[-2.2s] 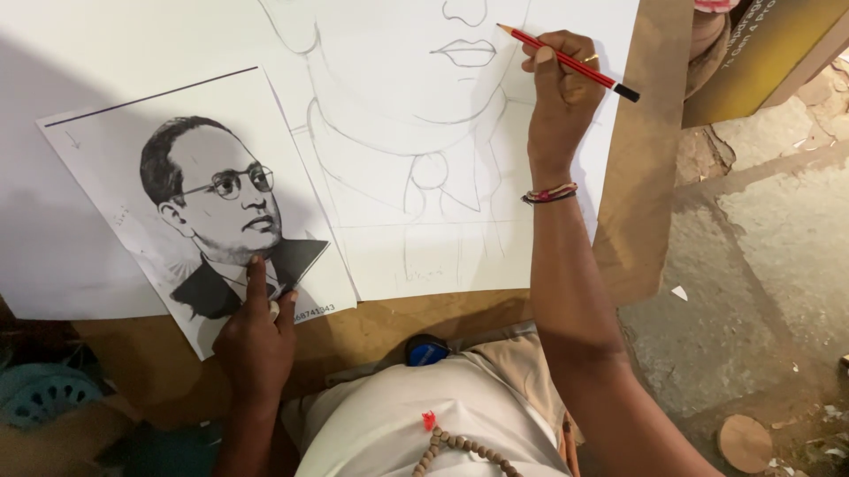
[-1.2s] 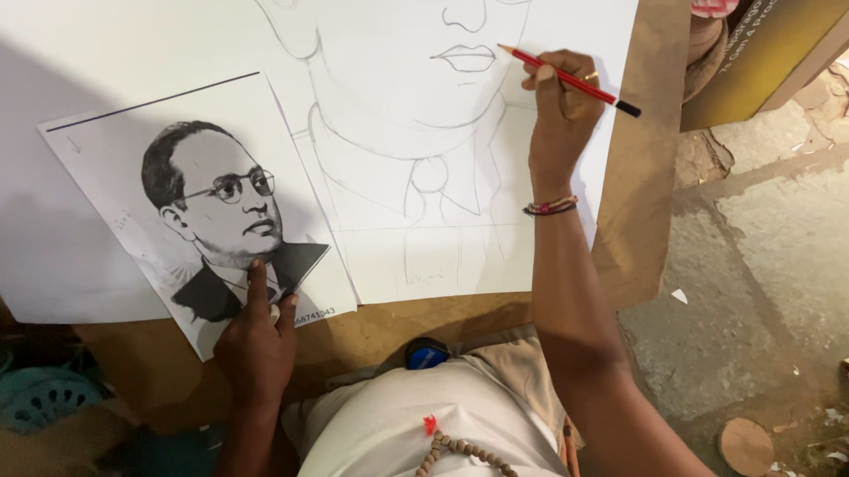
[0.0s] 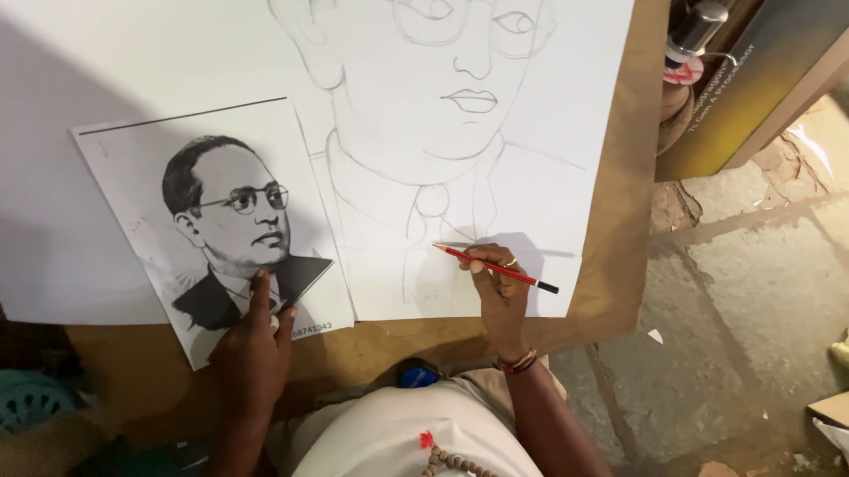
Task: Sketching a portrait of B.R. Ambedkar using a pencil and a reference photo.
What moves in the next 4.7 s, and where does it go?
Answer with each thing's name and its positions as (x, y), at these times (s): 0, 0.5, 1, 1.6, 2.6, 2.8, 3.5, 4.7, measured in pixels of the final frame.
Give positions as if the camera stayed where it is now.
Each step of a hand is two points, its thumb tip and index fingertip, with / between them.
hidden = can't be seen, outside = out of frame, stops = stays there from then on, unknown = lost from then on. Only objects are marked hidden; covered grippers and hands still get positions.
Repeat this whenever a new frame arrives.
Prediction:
red pencil with black end: (496, 268) (454, 320) (448, 341) (445, 330) (460, 13) (453, 16) (491, 3) (475, 9)
right hand: (473, 263)/(470, 255) (433, 316)/(423, 304) (421, 334)/(415, 328) (424, 332)/(418, 323) (450, 8)/(448, 25) (450, 12)/(448, 24) outside/(479, 1) (461, 9)/(459, 20)

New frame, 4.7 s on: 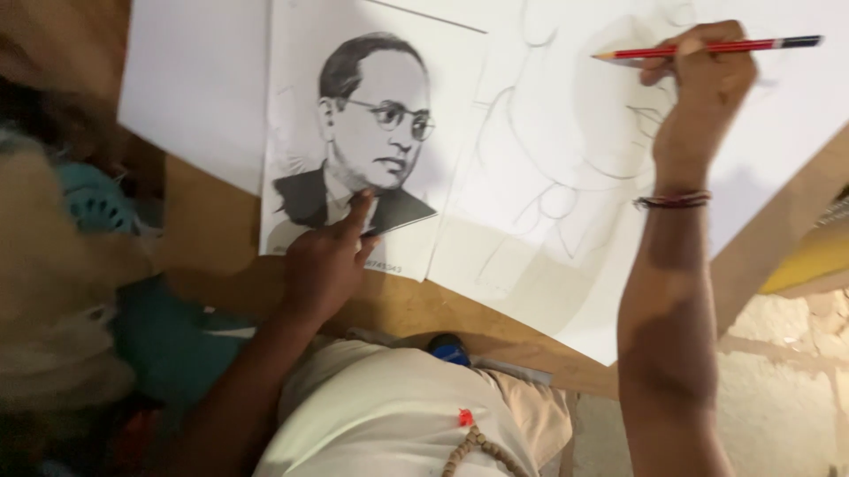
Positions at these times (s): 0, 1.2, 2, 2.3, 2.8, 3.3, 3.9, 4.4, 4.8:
red pencil with black end: (707, 48) (714, 53) outside outside (848, 0) (758, 199) (683, 364) (660, 366) (658, 359)
right hand: (693, 41)/(681, 51) (703, 46)/(688, 53) outside outside outside unknown

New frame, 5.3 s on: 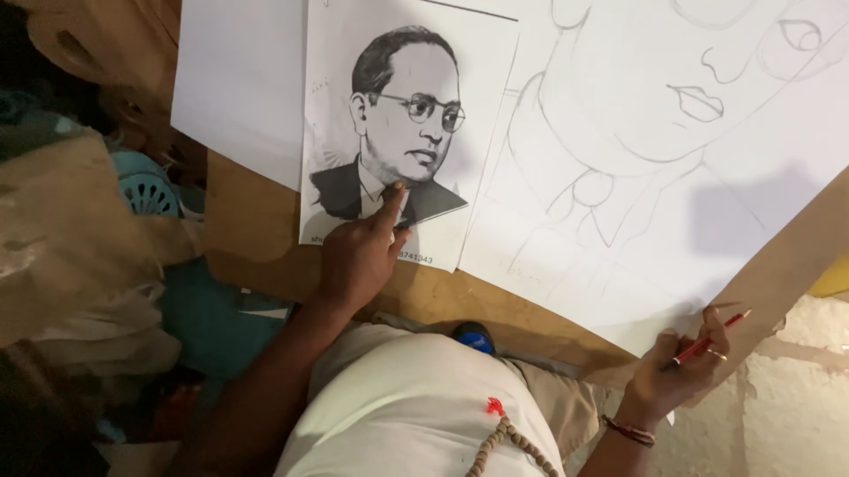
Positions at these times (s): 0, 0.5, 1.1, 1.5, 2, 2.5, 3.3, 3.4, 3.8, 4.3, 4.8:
red pencil with black end: (707, 339) (710, 336) (712, 329) (714, 328) (715, 335) (704, 336) (698, 340) (696, 341) (690, 340) (687, 342) (692, 337)
right hand: (674, 338)/(706, 316) (678, 334)/(711, 312) (678, 323)/(710, 307) (679, 321)/(716, 305) (686, 323)/(715, 311) (680, 323)/(712, 313) (671, 325)/(706, 314) (670, 326)/(705, 315) (661, 331)/(698, 316) stops

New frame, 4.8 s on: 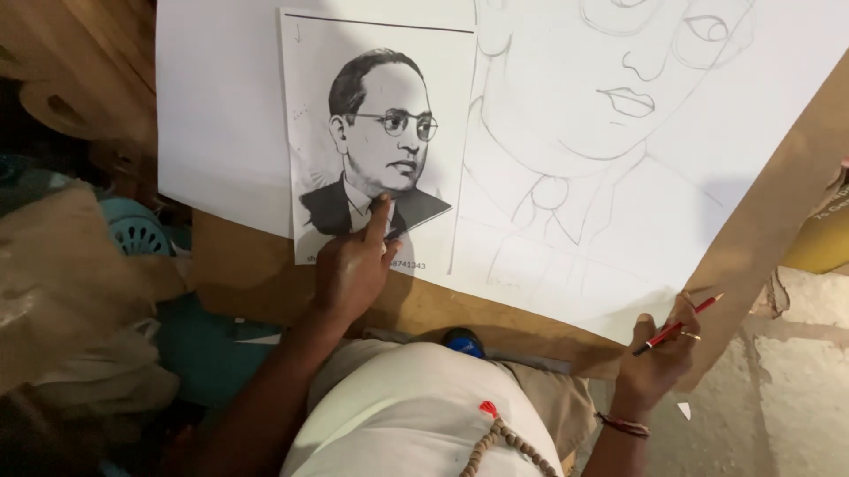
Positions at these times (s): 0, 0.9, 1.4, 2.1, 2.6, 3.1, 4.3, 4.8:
red pencil with black end: (678, 325) (761, 203) (788, 81) (781, 71) (763, 67) (746, 74) (769, 57) (770, 74)
left hand: (398, 248)/(385, 198) (392, 257)/(379, 219) (376, 272)/(365, 231) unknown
right hand: (645, 319)/(681, 298) (750, 193)/(751, 166) (798, 73)/(787, 62) (787, 66)/(785, 55) (767, 61)/(768, 51) (751, 68)/(747, 60) (758, 91)/(757, 73) (778, 71)/(776, 68)

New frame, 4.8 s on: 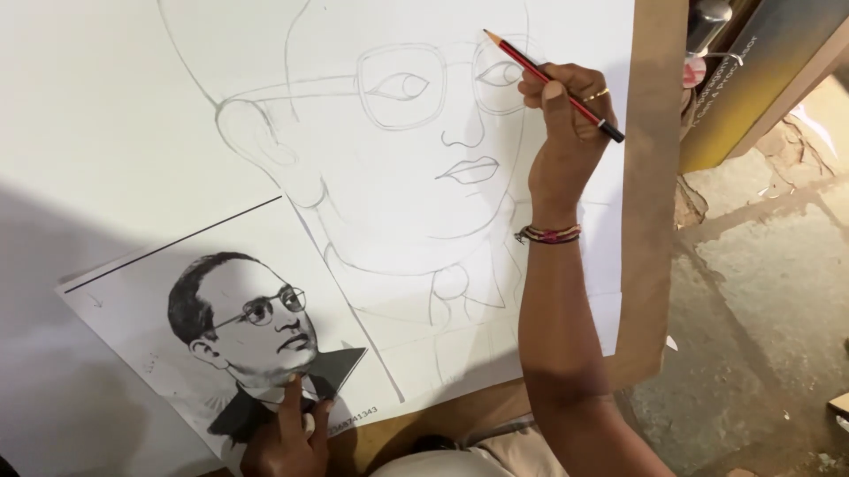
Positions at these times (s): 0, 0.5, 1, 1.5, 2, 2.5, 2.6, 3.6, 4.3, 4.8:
red pencil with black end: (553, 85) (575, 91) (564, 78) (554, 65) (541, 102) (536, 105) (535, 103) (566, 103) (582, 101) (592, 100)
right hand: (557, 82)/(556, 75) (574, 88)/(563, 85) (568, 84)/(544, 90) (566, 81)/(550, 78) (548, 101)/(548, 95) (540, 103)/(540, 98) (538, 103)/(541, 98) (574, 103)/(574, 99) (589, 102)/(570, 100) (590, 95)/(581, 93)

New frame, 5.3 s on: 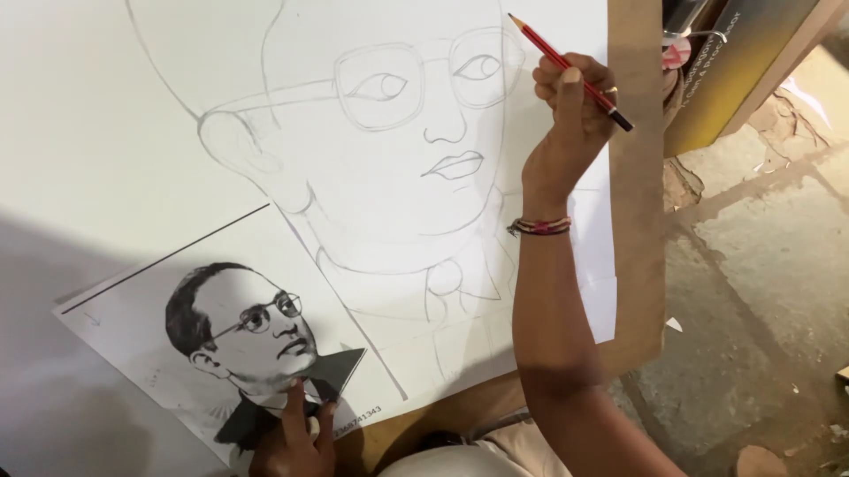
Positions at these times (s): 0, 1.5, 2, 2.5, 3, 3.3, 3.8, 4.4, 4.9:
red pencil with black end: (570, 72) (542, 68) (539, 74) (565, 71) (555, 79) (545, 81) (533, 86) (561, 78) (542, 46)
right hand: (575, 71)/(570, 64) (545, 67)/(538, 57) (538, 76)/(533, 64) (566, 71)/(560, 61) (561, 79)/(554, 70) (547, 81)/(543, 74) (534, 83)/(531, 76) (551, 75)/(535, 74) (573, 64)/(546, 62)

